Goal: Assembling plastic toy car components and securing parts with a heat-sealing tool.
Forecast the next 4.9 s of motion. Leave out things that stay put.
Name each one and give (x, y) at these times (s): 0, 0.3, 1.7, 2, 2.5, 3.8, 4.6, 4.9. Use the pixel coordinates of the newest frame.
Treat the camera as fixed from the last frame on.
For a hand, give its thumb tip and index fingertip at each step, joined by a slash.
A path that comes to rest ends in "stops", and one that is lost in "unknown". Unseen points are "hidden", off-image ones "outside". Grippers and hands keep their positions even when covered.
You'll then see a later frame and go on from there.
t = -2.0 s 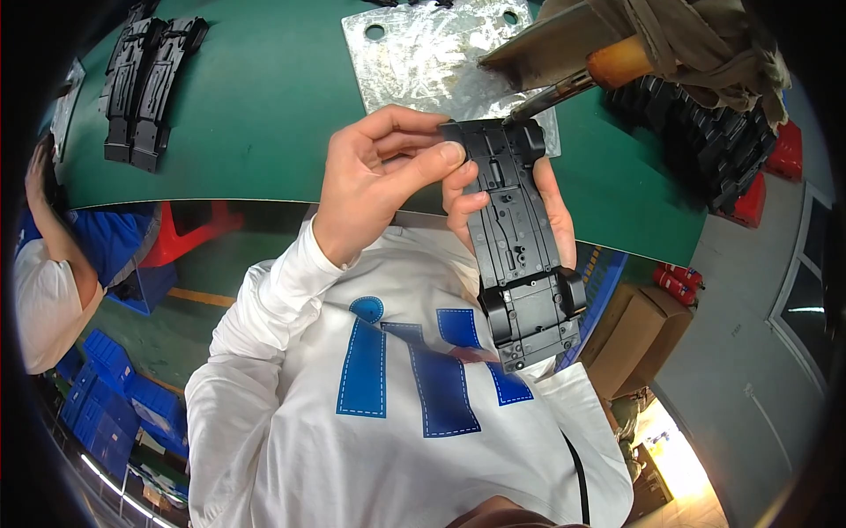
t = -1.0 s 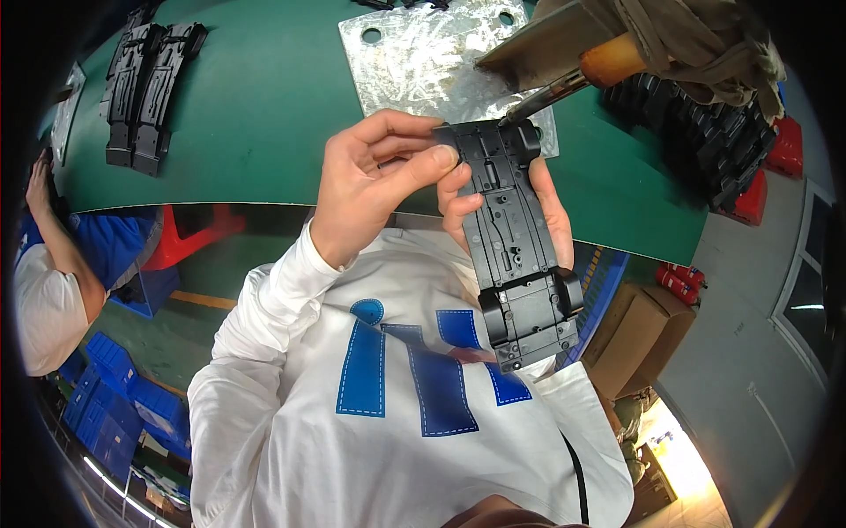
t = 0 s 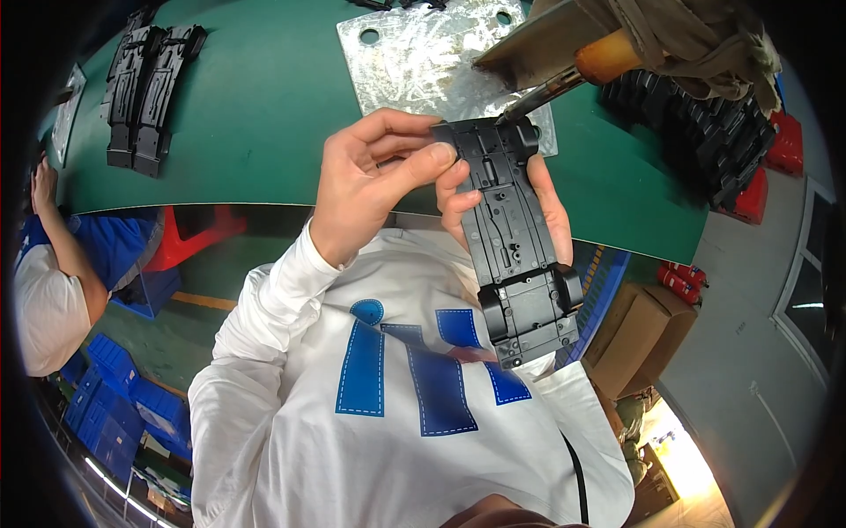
black plastic toy car chassis: (510, 236) (514, 236) (534, 230) stops
left hand: (447, 152)/(438, 124) (448, 150)/(439, 121) (480, 147)/(472, 121) (475, 145)/(470, 119) (480, 144)/(471, 121) (484, 144)/(476, 119) unknown

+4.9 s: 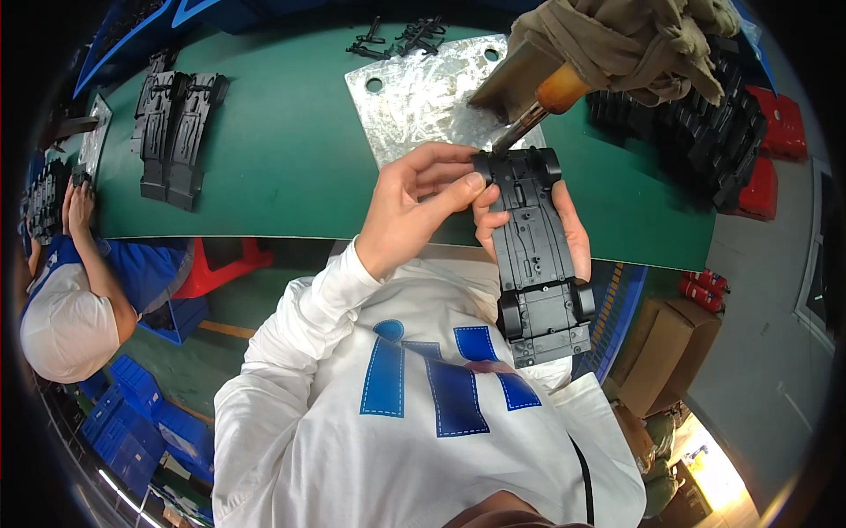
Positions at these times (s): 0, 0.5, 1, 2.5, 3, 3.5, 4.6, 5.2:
black plastic toy car chassis: (533, 251) (531, 249) (532, 249) (475, 255) (449, 251) (453, 246) (468, 242) (472, 226)
left hand: (478, 180)/(472, 155) (470, 178)/(467, 153) (477, 180)/(470, 154) (419, 190)/(425, 167) (395, 181)/(413, 167) (399, 179)/(412, 164) (430, 159)/(435, 155) (431, 129)/(440, 135)
right hand: (564, 182)/(517, 166) (561, 178)/(510, 164) (564, 181)/(514, 166) (505, 191)/(455, 177) (489, 191)/(421, 181) (487, 206)/(449, 199) (500, 188)/(464, 183) (506, 169)/(471, 163)

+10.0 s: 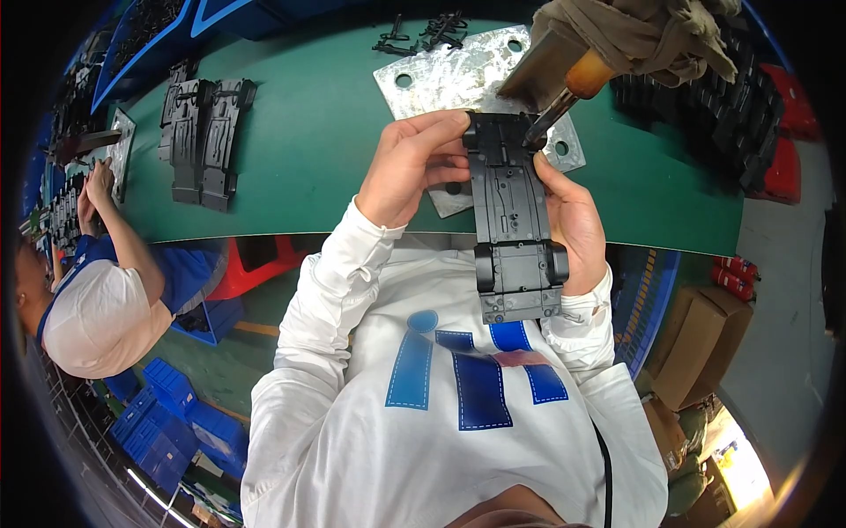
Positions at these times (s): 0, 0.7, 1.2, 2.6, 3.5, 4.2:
black plastic toy car chassis: (512, 213) (523, 213) (535, 215) (543, 207) stops
left hand: (461, 115)/(475, 125) (473, 121)/(489, 127) (493, 120)/(504, 123) (496, 115)/(508, 117) stops
right hand: (540, 154)/(512, 149) (550, 160)/(521, 156) (565, 162)/(536, 156) unknown

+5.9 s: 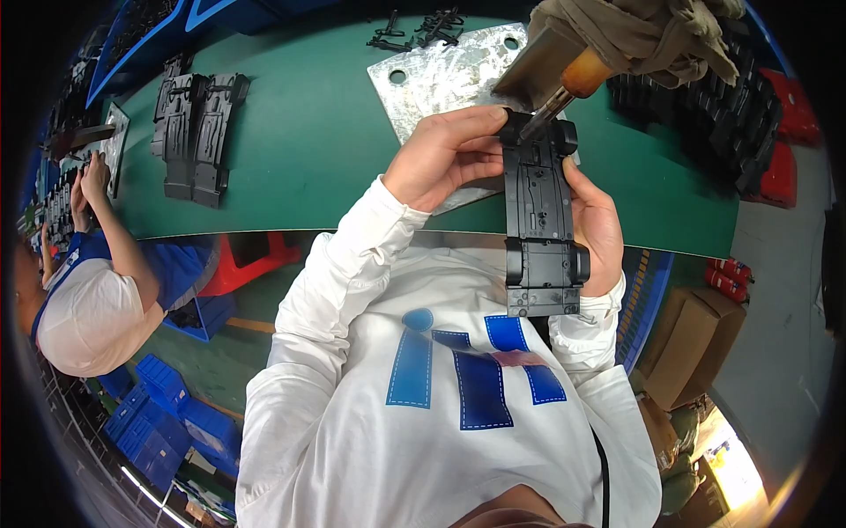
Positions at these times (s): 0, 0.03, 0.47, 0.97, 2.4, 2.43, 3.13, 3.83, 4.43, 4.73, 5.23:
black plastic toy car chassis: (539, 209) (539, 208) (541, 210) (542, 209) (540, 208) (540, 208) (539, 212) (502, 245) (472, 448) (416, 442) (309, 422)
left hand: (494, 113)/(506, 115) (494, 112)/(506, 115) (496, 113)/(507, 115) (499, 113)/(507, 116) (496, 113)/(506, 114) (496, 113)/(507, 114) (495, 116)/(505, 117) (453, 185)/(466, 147) (364, 483)/(356, 446) (322, 453)/(302, 433) (275, 429)/(254, 403)
right hand: (568, 159)/(546, 147) (568, 160)/(546, 147) (570, 160)/(547, 148) (569, 160)/(546, 149) (569, 158)/(543, 148) (568, 158)/(543, 148) (566, 161)/(540, 152) (543, 202)/(504, 189) (553, 412)/(504, 412) (510, 413)/(457, 414) unknown

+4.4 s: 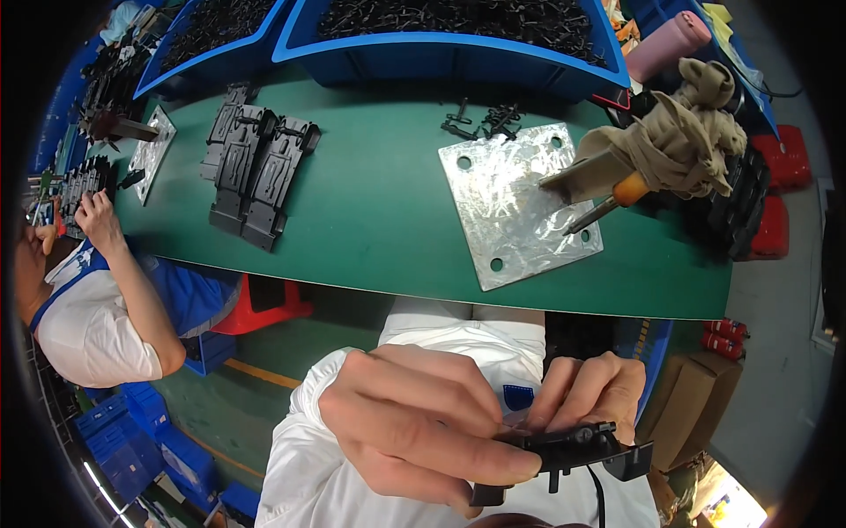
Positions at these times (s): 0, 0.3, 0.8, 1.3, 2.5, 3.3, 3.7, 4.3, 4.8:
black plastic toy car chassis: (568, 455) (533, 455) (464, 446) (479, 453) (497, 316) (207, 135) hidden hidden hidden
black plastic toy car chassis: hidden hidden hidden hidden hidden hidden (729, 190) (695, 155) (715, 231)
left hand: (487, 498)/(499, 461) (447, 480)/(448, 459) (393, 466)/(390, 441) (387, 466)/(387, 444) (445, 260)/(448, 221) (197, 153)/(174, 152) (201, 129)/(185, 132) (364, 173)/(353, 145) (450, 139)/(446, 129)
right hand: (609, 431)/(581, 431) (584, 432)/(556, 433) unknown

